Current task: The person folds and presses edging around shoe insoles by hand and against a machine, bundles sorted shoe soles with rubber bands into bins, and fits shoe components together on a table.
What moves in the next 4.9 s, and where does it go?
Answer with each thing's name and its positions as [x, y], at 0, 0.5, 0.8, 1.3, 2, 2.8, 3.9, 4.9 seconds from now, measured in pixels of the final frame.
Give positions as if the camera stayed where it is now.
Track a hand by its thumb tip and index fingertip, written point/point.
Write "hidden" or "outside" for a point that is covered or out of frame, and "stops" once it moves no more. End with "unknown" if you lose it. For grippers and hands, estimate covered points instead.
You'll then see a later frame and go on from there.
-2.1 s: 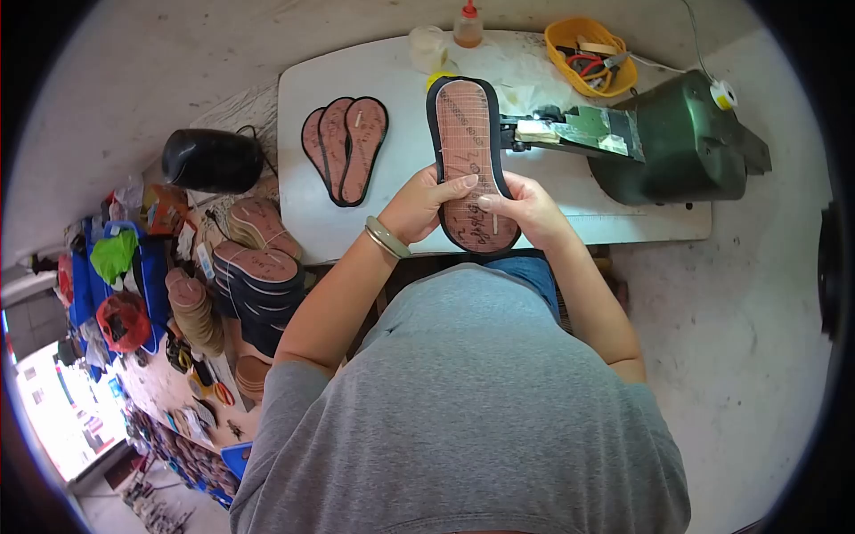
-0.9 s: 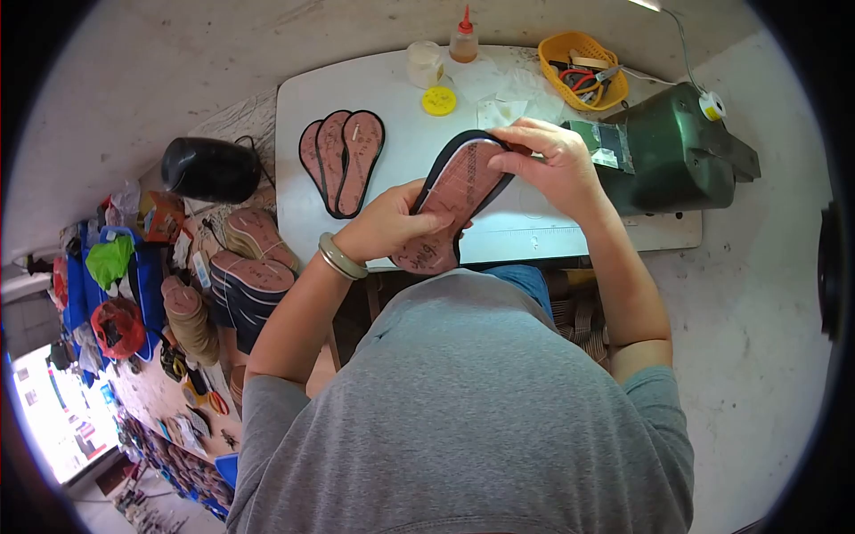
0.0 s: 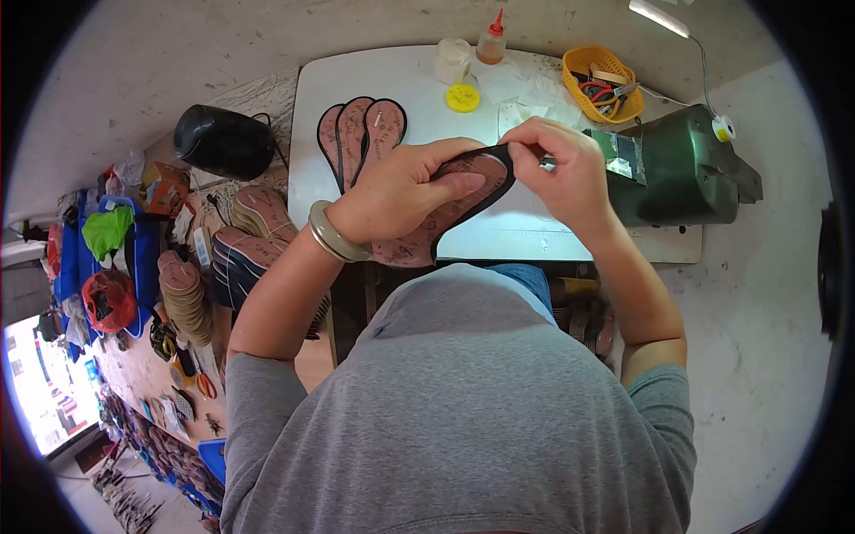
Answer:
pink insole with black edging: [441, 207] [430, 173] [462, 150] [507, 141] [530, 126] [509, 122] [523, 174] [545, 136]
left hand: [470, 186]/[482, 161] [439, 121]/[442, 106] [457, 101]/[469, 98] [508, 124]/[506, 124] [526, 98]/[525, 110] [529, 120]/[529, 113] [524, 135]/[510, 117] [526, 91]/[484, 70]
right hand: [514, 156]/[507, 147] [526, 101]/[519, 83] [486, 198]/[476, 178] [530, 167]/[540, 140] [550, 182]/[538, 190] [550, 141]/[540, 159] [549, 174]/[542, 190] [563, 182]/[546, 187]

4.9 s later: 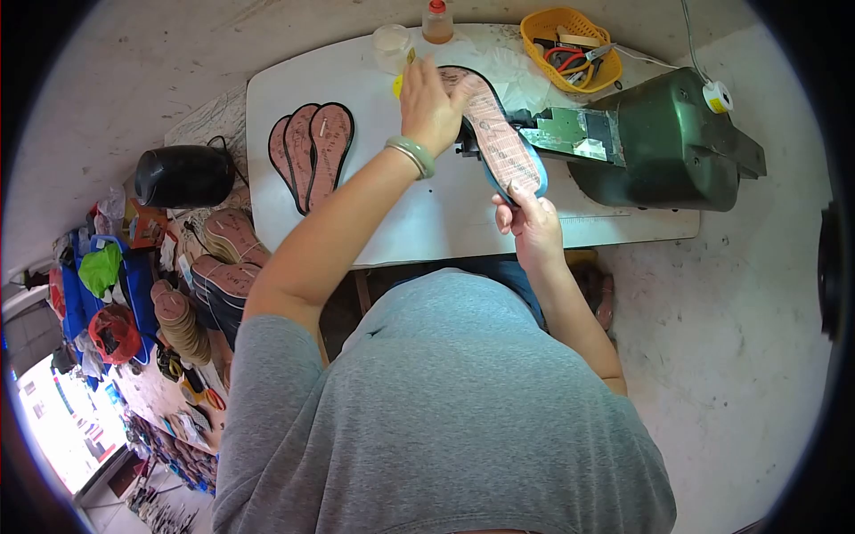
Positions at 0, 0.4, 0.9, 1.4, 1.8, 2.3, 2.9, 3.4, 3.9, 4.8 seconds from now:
pink insole with black edging: [493, 131] [468, 107] [449, 130] [449, 186] [500, 187] [486, 145] [335, 200] [358, 144] [375, 160] [420, 243]
stack of black-edged pink insoles: [311, 154] [311, 154] [311, 154] [311, 154] [311, 154] [311, 154] [307, 161] [342, 159] [359, 169] [396, 258]
left hand: [467, 79]/[418, 62] [493, 112]/[487, 98] [479, 119]/[476, 117] [481, 127]/[474, 107] [490, 125]/[470, 109] [463, 83]/[441, 73] [275, 159]/[251, 175] [364, 164]/[356, 146] [391, 188]/[364, 164] [422, 287]/[367, 234]
right hand: [515, 187]/[497, 194] [498, 148]/[477, 161] [510, 137]/[494, 155] [513, 163]/[499, 168] [523, 220]/[515, 203] [519, 165]/[512, 152] [375, 186]/[361, 178] [368, 163]/[381, 148] [377, 230]/[377, 195] [405, 292]/[391, 263]

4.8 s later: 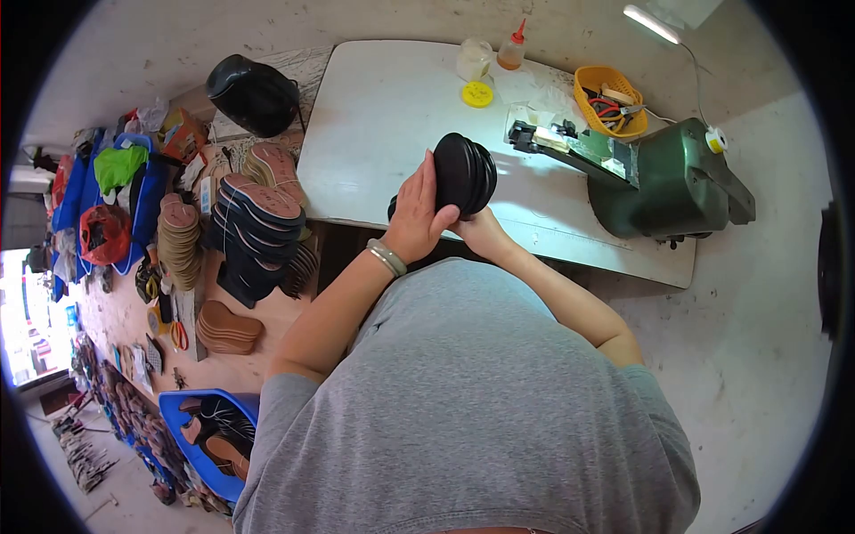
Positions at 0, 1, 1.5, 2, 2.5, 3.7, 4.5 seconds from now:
pink insole with black edging: [470, 178] [340, 319] [315, 393] [266, 431] hidden hidden hidden
stack of black-edged pink insoles: [452, 178] [312, 294] [299, 337] [287, 331] [226, 371] [289, 431] [284, 466]
pale rubber band: hidden hidden [387, 289] [324, 334] [270, 372] [280, 433] hidden
left hand: [462, 216]/[431, 155] [309, 341]/[318, 320] [293, 407]/[289, 390] [265, 445]/[278, 425] [232, 461]/[226, 458] [275, 506]/[268, 496] outside
right hand: [442, 223]/[437, 194] [527, 221]/[533, 223] [400, 371]/[388, 372] [264, 412]/[262, 408] [246, 470]/[249, 465] [279, 485]/[256, 502] [258, 467]/[253, 472]

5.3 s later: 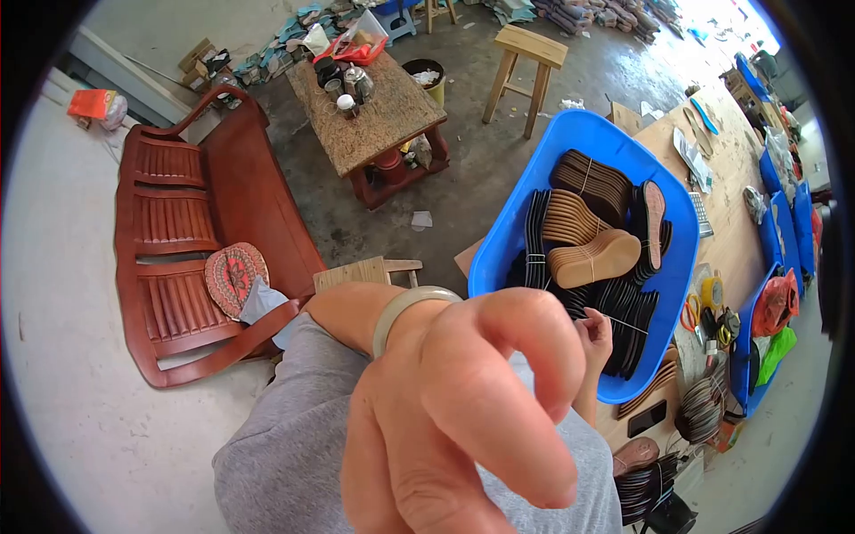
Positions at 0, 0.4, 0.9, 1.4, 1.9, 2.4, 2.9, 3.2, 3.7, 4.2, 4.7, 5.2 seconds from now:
left hand: [480, 524]/outside [637, 426]/[661, 474] outside/[570, 20] outside [552, 22]/[560, 26] outside/[531, 4] [620, 8]/[621, 12] [635, 22]/[636, 24] [657, 24]/[655, 26] [649, 26]/[650, 29] [691, 81]/[690, 84] [703, 99]/[701, 100]
right hand: [578, 327]/[584, 314] [578, 326]/[582, 317] [562, 309]/[570, 300] [572, 281]/[588, 274] [566, 91]/[582, 87] [531, 2]/outside [620, 13]/[629, 9] [634, 23]/[641, 19] [665, 50]/[670, 55] [670, 82]/[669, 85] [696, 116]/[695, 120] [695, 113]/[696, 118]

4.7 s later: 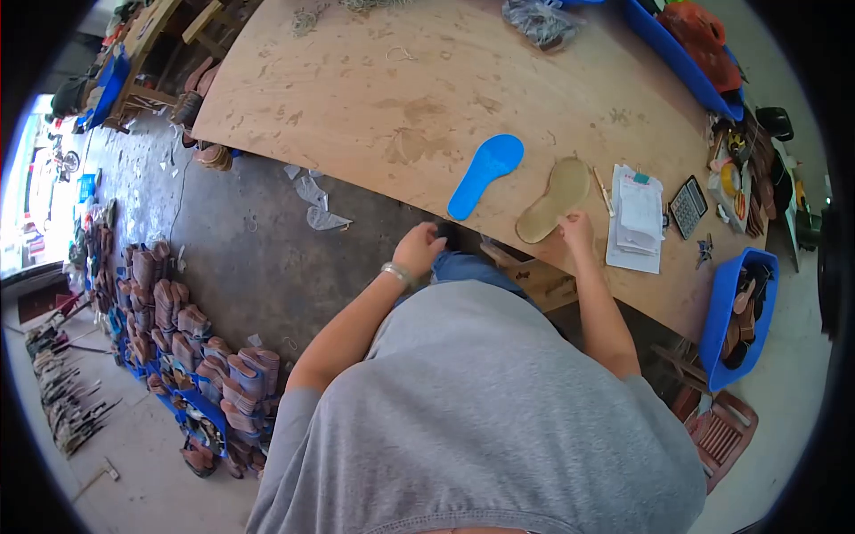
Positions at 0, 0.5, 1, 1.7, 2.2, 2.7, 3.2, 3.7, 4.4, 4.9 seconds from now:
olive-tan shoe sole: [554, 200] [528, 192] [476, 182] stops
left hand: [443, 244]/[435, 234] [465, 193]/[456, 192] [445, 200]/[455, 171] [416, 216]/[424, 196] [415, 218]/[423, 198] unknown
right hand: [556, 220]/[560, 217] [524, 211]/[530, 205] [522, 166]/[515, 163] [511, 166]/[513, 154] [508, 169]/[511, 159] unknown

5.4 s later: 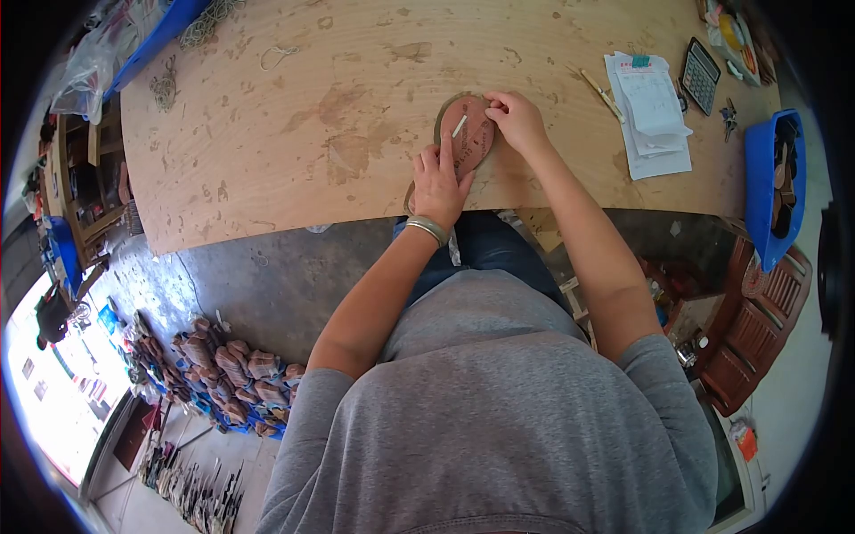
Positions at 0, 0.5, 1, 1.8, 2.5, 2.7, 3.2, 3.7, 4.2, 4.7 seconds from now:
blue insole with pink underside: [456, 151] [450, 158] [445, 171] [444, 175] [446, 176] [443, 176] [446, 175] [444, 175] [446, 160] [453, 169]
left hand: [468, 174]/[446, 133] [463, 182]/[441, 145] [417, 253]/[411, 235] [415, 240]/[412, 228] unknown
right hand: [490, 113]/[485, 98] [484, 118]/[479, 102] [480, 135]/[474, 124] [435, 209]/[417, 205] [439, 207]/[420, 205] [436, 208]/[419, 205] [429, 209]/[419, 204] [433, 196]/[424, 179] [466, 141]/[464, 113] [513, 129]/[507, 129]

